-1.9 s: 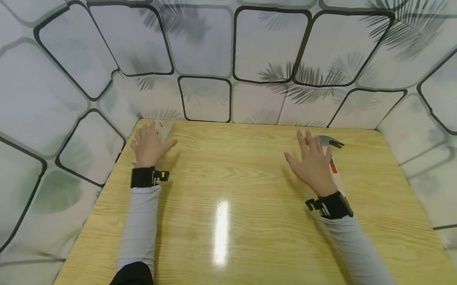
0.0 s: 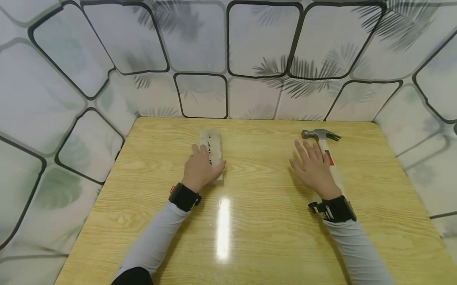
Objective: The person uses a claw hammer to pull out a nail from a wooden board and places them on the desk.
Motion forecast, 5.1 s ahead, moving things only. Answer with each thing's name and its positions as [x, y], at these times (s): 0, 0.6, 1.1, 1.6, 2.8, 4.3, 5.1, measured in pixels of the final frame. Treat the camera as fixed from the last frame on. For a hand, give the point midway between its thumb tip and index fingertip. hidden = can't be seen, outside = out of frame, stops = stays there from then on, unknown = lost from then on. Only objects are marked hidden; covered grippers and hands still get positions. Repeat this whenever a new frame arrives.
wooden board with holes: [211, 157] [240, 158] [245, 158] [241, 165] stops
claw hammer with wooden handle: [331, 162] [331, 162] [331, 162] [331, 162] [340, 160] [328, 153] [262, 158]
left hand: [215, 158] [243, 159] [248, 158] [223, 141] [193, 141] [197, 135] [253, 158]
right hand: [292, 150] [298, 152] [309, 156] [336, 172] [356, 186] [362, 183] [293, 168]

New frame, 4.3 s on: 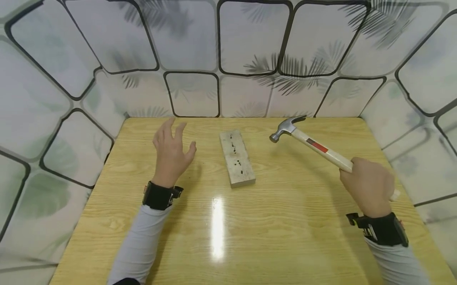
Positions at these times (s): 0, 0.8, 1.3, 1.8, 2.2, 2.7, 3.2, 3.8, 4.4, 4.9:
claw hammer with wooden handle: [321, 148] [257, 155] [243, 158] [238, 160] [234, 154] [243, 162] [247, 161] [262, 168] [269, 172] [257, 157]
left hand: [190, 134] [247, 156] [242, 157] [238, 159] [233, 152] [246, 156] [250, 156] [259, 150] [222, 128] [225, 131]
right hand: [352, 176] [287, 165] [270, 165] [260, 163] [235, 190] [259, 158] [271, 159] [299, 141] [293, 136] [268, 119]

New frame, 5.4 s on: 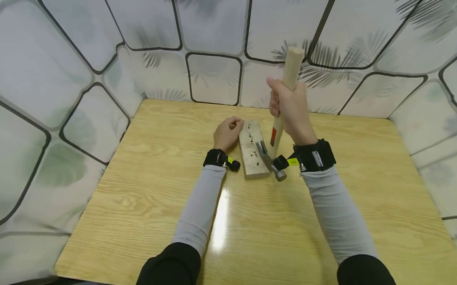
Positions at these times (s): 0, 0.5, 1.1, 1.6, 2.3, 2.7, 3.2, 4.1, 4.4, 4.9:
claw hammer with wooden handle: [277, 130] [263, 120] [256, 115] [257, 117] [285, 136] [306, 147] [324, 149] [320, 154] [319, 154] [315, 156]
thin metal nail: hidden hidden hidden hidden hidden hidden [274, 135] [220, 124] [192, 147] [189, 155]
left hand: [243, 121] [242, 121] [242, 121] [242, 122] [241, 118] [256, 113] [273, 137] [221, 123] [190, 149] [186, 160]
right hand: [274, 89] [250, 79] [240, 73] [248, 75] [318, 106] [356, 130] [385, 137] [358, 136] [356, 134] [349, 134]

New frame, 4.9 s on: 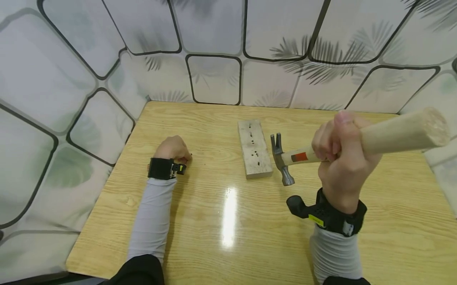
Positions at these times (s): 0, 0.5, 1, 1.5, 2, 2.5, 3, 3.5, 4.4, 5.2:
claw hammer with wooden handle: [307, 156] [306, 155] [310, 153] [305, 147] [277, 133] [261, 118] [253, 109] [255, 110] [284, 147] [294, 144]
left hand: [187, 161] [188, 159] [240, 117] [247, 122] [247, 121] [246, 122] [246, 122] [246, 122] [247, 122] [256, 137]
right hand: [340, 133] [339, 129] [339, 123] [323, 119] [276, 98] [249, 75] [238, 70] [244, 68] [310, 130] [329, 130]

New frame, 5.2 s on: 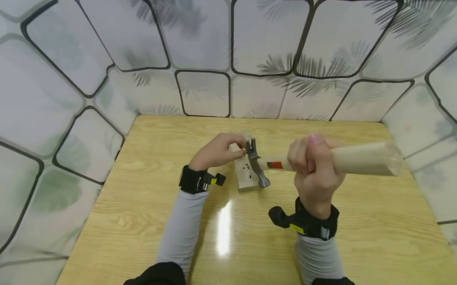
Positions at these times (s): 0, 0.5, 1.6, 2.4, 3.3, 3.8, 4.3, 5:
claw hammer with wooden handle: [282, 164] [277, 167] [275, 166] [279, 167] [277, 146] [257, 133] [247, 122] [240, 114]
thin metal nail: [246, 149] [237, 142] hidden hidden [187, 174] stops
left hand: [247, 150] [238, 142] [184, 173] [208, 152] [236, 134] stops
right hand: [314, 150] [308, 151] [300, 146] [306, 146] [286, 114] [253, 96] [236, 86] [229, 76]

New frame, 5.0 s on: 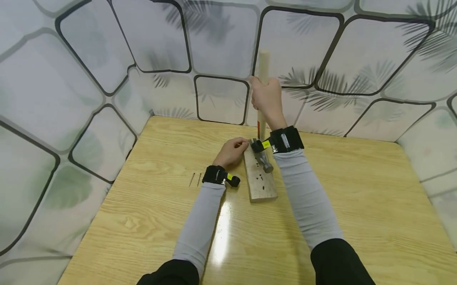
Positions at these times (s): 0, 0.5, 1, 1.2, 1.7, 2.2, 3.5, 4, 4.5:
claw hammer with wooden handle: [261, 123] [272, 133] [302, 166] [309, 179] [320, 189] [333, 190] [330, 193] [326, 191] [332, 189]
thin metal nail: hidden hidden hidden hidden hidden [280, 160] [210, 176] [209, 176] hidden
left hand: [249, 142] [249, 142] [250, 142] [250, 142] [258, 139] [280, 165] [204, 180] [206, 180] [227, 156]
right hand: [254, 85] [275, 98] [325, 139] [341, 161] [361, 181] [377, 182] [363, 174] [356, 172] [364, 169]

